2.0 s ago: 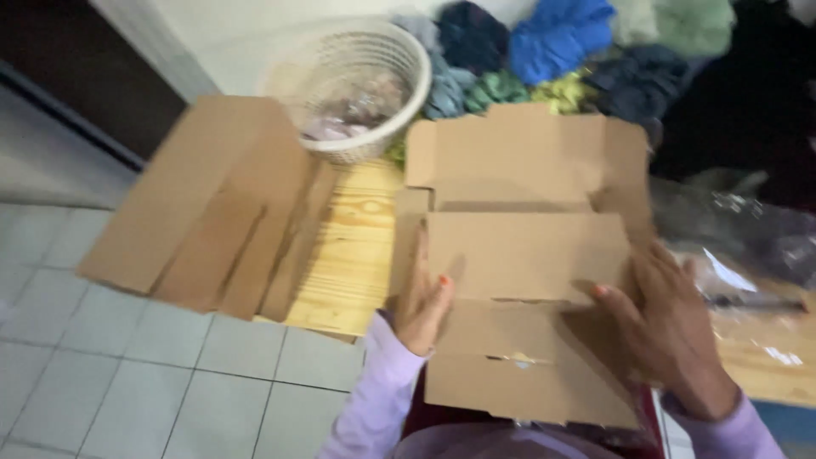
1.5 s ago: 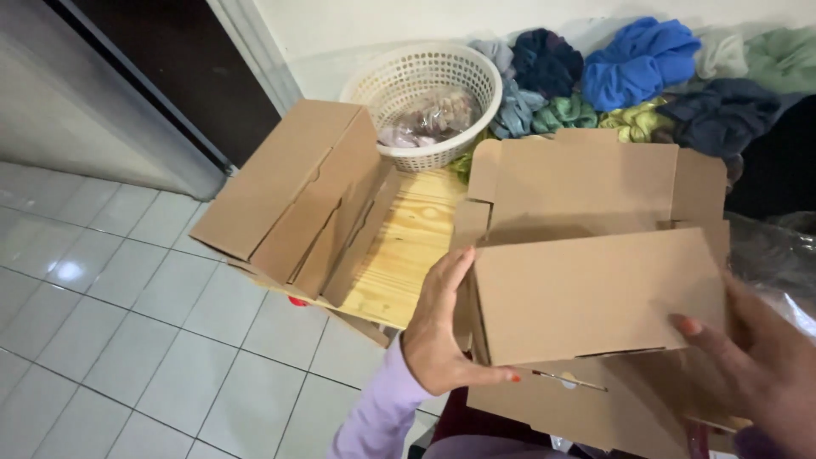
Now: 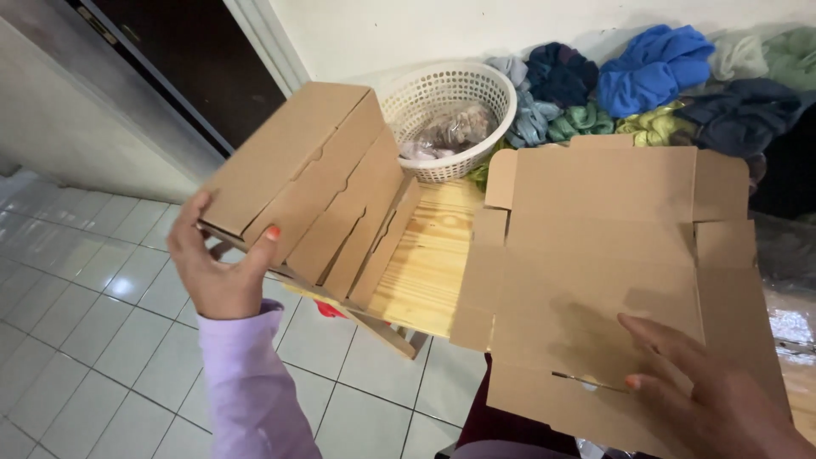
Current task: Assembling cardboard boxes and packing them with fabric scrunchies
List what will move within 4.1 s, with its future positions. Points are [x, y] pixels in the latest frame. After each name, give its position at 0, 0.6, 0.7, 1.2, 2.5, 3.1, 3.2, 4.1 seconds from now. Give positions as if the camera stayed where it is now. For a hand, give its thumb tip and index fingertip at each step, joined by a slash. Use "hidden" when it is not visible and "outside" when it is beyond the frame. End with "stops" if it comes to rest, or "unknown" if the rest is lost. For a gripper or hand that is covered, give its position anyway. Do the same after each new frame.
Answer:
foldable brown cardboard mailer box: [606, 287] [606, 287] [606, 287] [606, 287] [591, 274] [593, 240] [596, 239] [593, 278]
left hand: [274, 236]/[204, 194] [179, 273]/[201, 225] [197, 263]/[248, 215] [221, 244]/[273, 226] [460, 334]/[447, 344] [477, 300]/[482, 273] [473, 284]/[483, 278] [494, 301]/[490, 305]
right hand: [633, 376]/[625, 316] [532, 312]/[509, 261] [482, 282]/[464, 239] [367, 262]/[404, 193] [602, 433]/[564, 378] [621, 343]/[624, 348] [622, 357]/[605, 343] [765, 343]/[725, 311]

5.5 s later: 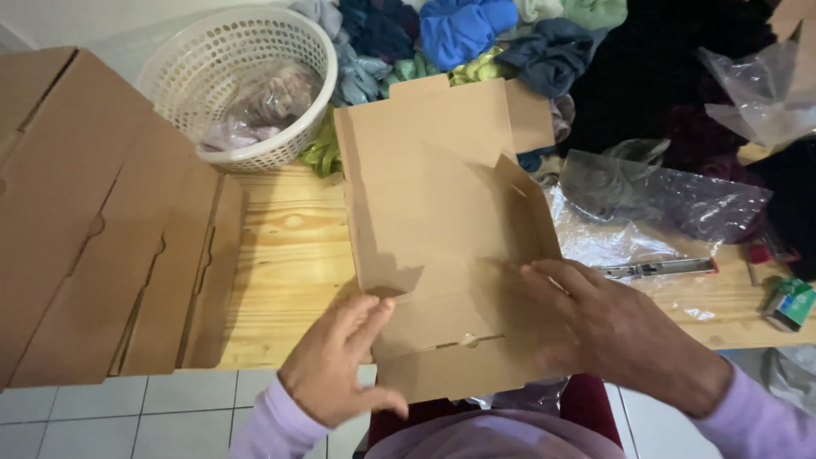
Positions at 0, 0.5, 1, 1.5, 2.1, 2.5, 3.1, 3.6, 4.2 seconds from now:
foldable brown cardboard mailer box: [446, 249] [441, 222] [435, 204] [419, 202] [376, 205] [374, 211] [428, 231] [439, 201] [439, 216]
bagged beige patterned scrunchie: [274, 96] [274, 96] [274, 96] [274, 96] [248, 101] [245, 96] [323, 86] [381, 238] [402, 256]
left hand: [409, 406]/[388, 301] [394, 343]/[375, 332] [400, 305]/[383, 263] [386, 303]/[380, 303] [365, 294]/[363, 299] [364, 275]/[362, 254] [379, 296]/[376, 292] [392, 302]/[371, 300] [383, 288]/[377, 237]
right hand: [535, 353]/[526, 269] [540, 317]/[530, 282] [509, 315]/[506, 253] [461, 259]/[445, 236] [285, 123]/[243, 73] [275, 83]/[237, 69] [350, 119]/[334, 89] [437, 260]/[375, 230] [425, 299]/[382, 222]

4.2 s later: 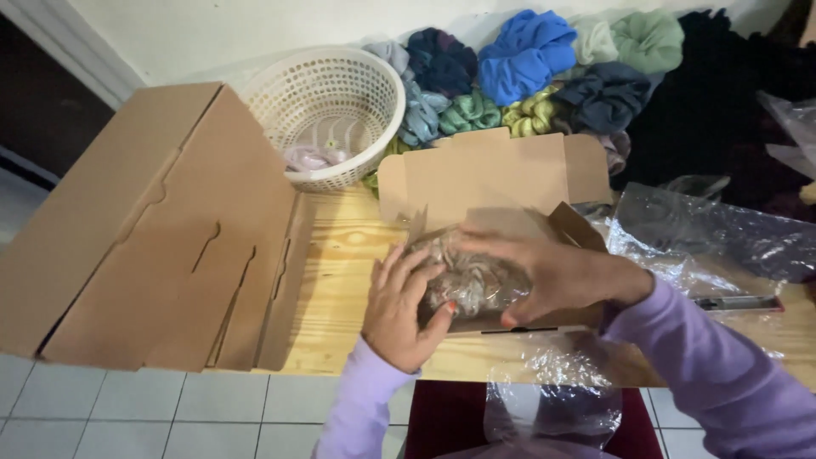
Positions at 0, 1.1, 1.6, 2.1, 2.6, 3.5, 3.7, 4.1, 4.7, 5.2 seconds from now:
foldable brown cardboard mailer box: [504, 242] [492, 244] [495, 195] [501, 197] [491, 201] [483, 241] [488, 249] [495, 249] stops
bagged beige patterned scrunchie: [469, 278] [457, 294] hidden hidden hidden [452, 291] [460, 287] [468, 281] stops
bagged pale pink scrunchie: [312, 158] [312, 158] [310, 160] [309, 158] [318, 157] [524, 271] [521, 290] [522, 290] [521, 294] [531, 289]
left hand: [447, 307]/[444, 258] [478, 324]/[468, 260] [476, 317]/[460, 261] [467, 315]/[459, 272] [466, 321]/[461, 268] [476, 319]/[460, 253] [476, 313]/[463, 255] [472, 296]/[461, 253] [448, 303]/[451, 271] [452, 305]/[455, 263]
right hand: [496, 320]/[452, 245] [482, 268]/[485, 278] [295, 156]/[312, 143] [314, 170]/[317, 151] [296, 162]/[312, 145] [520, 283]/[500, 254] [526, 309]/[509, 276] [538, 320]/[518, 253] [543, 332]/[517, 285] [559, 299]/[563, 239]

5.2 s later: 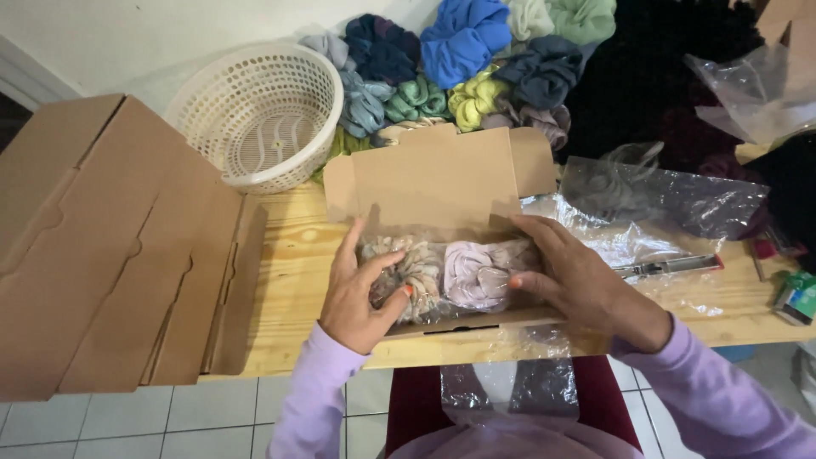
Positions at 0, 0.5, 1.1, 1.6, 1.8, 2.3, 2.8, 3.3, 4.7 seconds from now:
foldable brown cardboard mailer box: [446, 236] [438, 237] [435, 235] [436, 236] [433, 230] [442, 252] [439, 267] [421, 268] [446, 264]
left hand: [406, 296]/[405, 254] [413, 290]/[392, 234] [422, 287]/[396, 245] [421, 287]/[395, 243] [420, 287]/[393, 244] [418, 285]/[391, 243] [383, 263]/[365, 242] [354, 273]/[343, 249] [349, 269]/[335, 254]
right hand: [505, 281]/[509, 221] [492, 260]/[486, 221] [496, 236]/[491, 220] [522, 170]/[540, 141] [519, 182]/[531, 132] [529, 229]/[543, 189] [525, 273]/[544, 230] [459, 315]/[434, 238] [329, 242]/[326, 259]

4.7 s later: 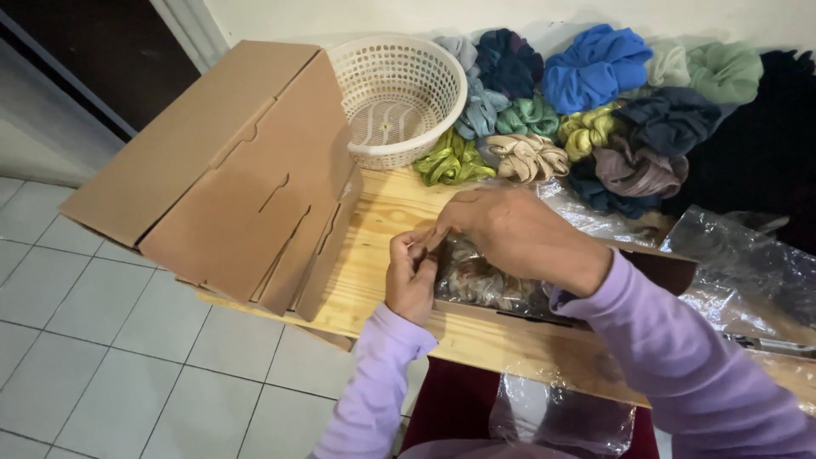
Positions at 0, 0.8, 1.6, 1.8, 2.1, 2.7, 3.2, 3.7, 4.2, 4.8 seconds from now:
foldable brown cardboard mailer box: [542, 274] [558, 253] [570, 243] [564, 246] [563, 242] stops
left hand: [432, 255]/[423, 238] [441, 236]/[439, 218] [488, 276]/[465, 212] [489, 276]/[466, 213] [495, 263]/[488, 229] [487, 264]/[484, 227] [488, 263]/[484, 226] [498, 268]/[484, 226] stops
right hand: [452, 221]/[443, 235] [465, 207]/[450, 222] [536, 275]/[541, 222] [539, 275]/[536, 237] [565, 295]/[555, 223] [635, 292]/[638, 260] [579, 281]/[582, 261] [579, 284]/[579, 270] [571, 271]/[569, 271] [560, 276]/[557, 269]

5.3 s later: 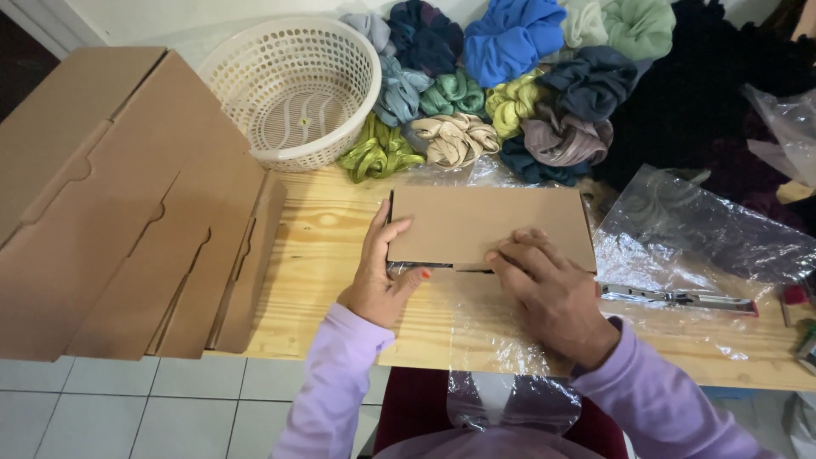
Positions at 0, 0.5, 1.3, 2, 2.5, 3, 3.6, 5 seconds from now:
foldable brown cardboard mailer box: [491, 232] [496, 229] [499, 232] [499, 231] [498, 230] [526, 233] stops
left hand: [431, 268]/[410, 223] [427, 261]/[412, 226] [429, 266]/[422, 233] [438, 287]/[394, 226] [409, 276]/[391, 251] [424, 282]/[416, 258] [432, 271]/[422, 260] [428, 271]/[411, 257]
right hand: [501, 270]/[489, 261] [503, 277]/[488, 260] [474, 272]/[471, 262] [515, 278]/[525, 233] [565, 256]/[577, 210] [448, 274]/[448, 236] [442, 263]/[445, 229] [443, 266]/[447, 239]

